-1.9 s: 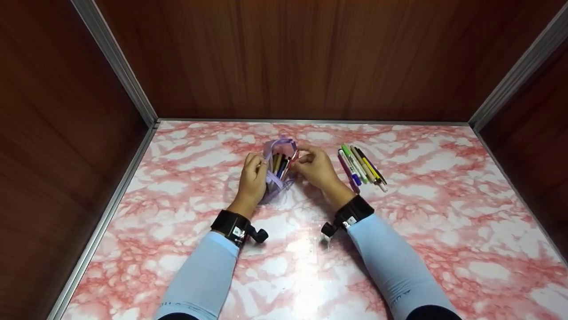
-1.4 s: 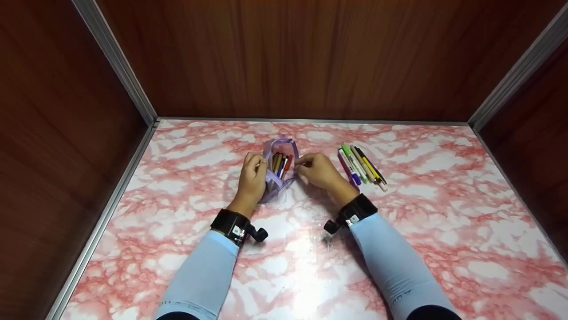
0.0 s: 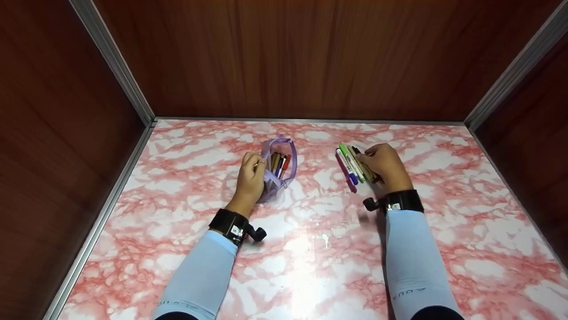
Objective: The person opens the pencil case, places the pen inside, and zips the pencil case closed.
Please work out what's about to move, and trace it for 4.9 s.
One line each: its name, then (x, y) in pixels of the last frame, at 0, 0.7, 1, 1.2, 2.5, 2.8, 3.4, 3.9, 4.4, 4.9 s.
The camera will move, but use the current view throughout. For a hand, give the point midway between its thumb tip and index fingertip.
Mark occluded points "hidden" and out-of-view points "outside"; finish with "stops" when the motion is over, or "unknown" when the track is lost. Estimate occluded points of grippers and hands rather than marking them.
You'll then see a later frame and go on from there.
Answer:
yellow and black pen: (367, 167) (367, 166) (370, 166) (372, 166) (332, 148) (320, 149) (299, 158) (283, 171) stops
right hand: (365, 153) (368, 157) (375, 160) (375, 158) (347, 131) (335, 132) (313, 144) (294, 157) (291, 167) (318, 150)

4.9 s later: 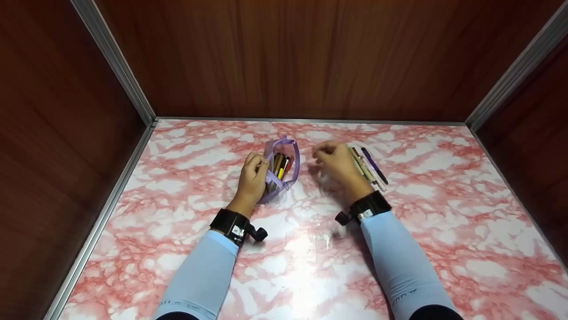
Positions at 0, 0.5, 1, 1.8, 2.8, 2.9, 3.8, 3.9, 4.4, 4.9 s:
dark purple pen: (375, 165) (375, 165) (375, 165) (374, 166) (373, 164) (374, 161) (331, 147) (322, 150) (297, 161) (283, 167)
right hand: (319, 150) (358, 137) (378, 146) (373, 159) (372, 155) (374, 149) (344, 133) (336, 135) (308, 151) (292, 164)

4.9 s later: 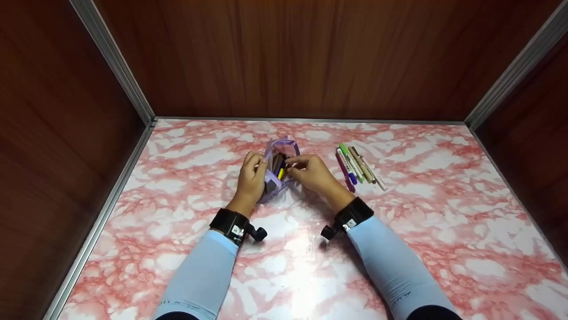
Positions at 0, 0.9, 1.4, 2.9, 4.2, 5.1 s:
thin pale pink pen: (373, 174) (373, 174) (373, 174) (371, 172) (376, 155) (300, 159)
right hand: (292, 164) (349, 143) (376, 149) (364, 162) (381, 129) (321, 145)

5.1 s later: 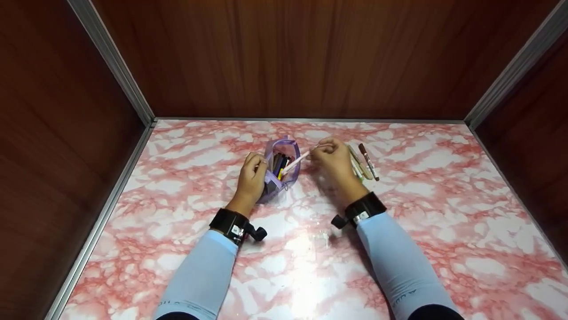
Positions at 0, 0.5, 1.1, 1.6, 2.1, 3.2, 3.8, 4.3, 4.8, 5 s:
thin pale pink pen: (300, 159) (276, 164) (272, 165) (272, 165) (272, 165) hidden hidden hidden hidden hidden
white marker with brown cap: (368, 162) (368, 162) (368, 162) (368, 162) (368, 162) (367, 163) (370, 159) (359, 144) (327, 146) (306, 154)
right hand: (320, 145) (291, 160) (310, 155) (347, 142) (373, 142) (367, 162) (370, 151) (369, 128) (340, 134) (320, 143)

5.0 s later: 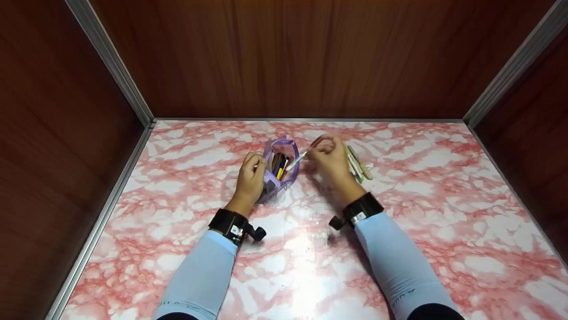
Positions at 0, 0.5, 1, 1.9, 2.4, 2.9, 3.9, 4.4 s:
white marker with brown cap: (304, 154) (279, 166) (274, 165) stops
beige pen: (359, 163) (359, 163) (359, 163) (359, 163) (360, 162) (362, 160) (362, 150) (340, 143)
right hand: (319, 142) (294, 156) (300, 158) (362, 144) (363, 152) (364, 158) (368, 138) (350, 128)

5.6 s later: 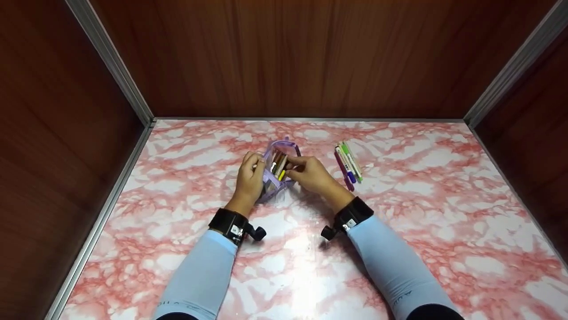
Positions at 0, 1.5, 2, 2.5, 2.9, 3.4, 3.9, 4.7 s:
slim cream pen: (352, 159) (352, 159) (352, 159) (353, 161) (355, 162) (357, 159) (348, 147) (312, 150)
right hand: (292, 161) (358, 148) (355, 154) (356, 158) (358, 157) (360, 150) (356, 130) (327, 138)

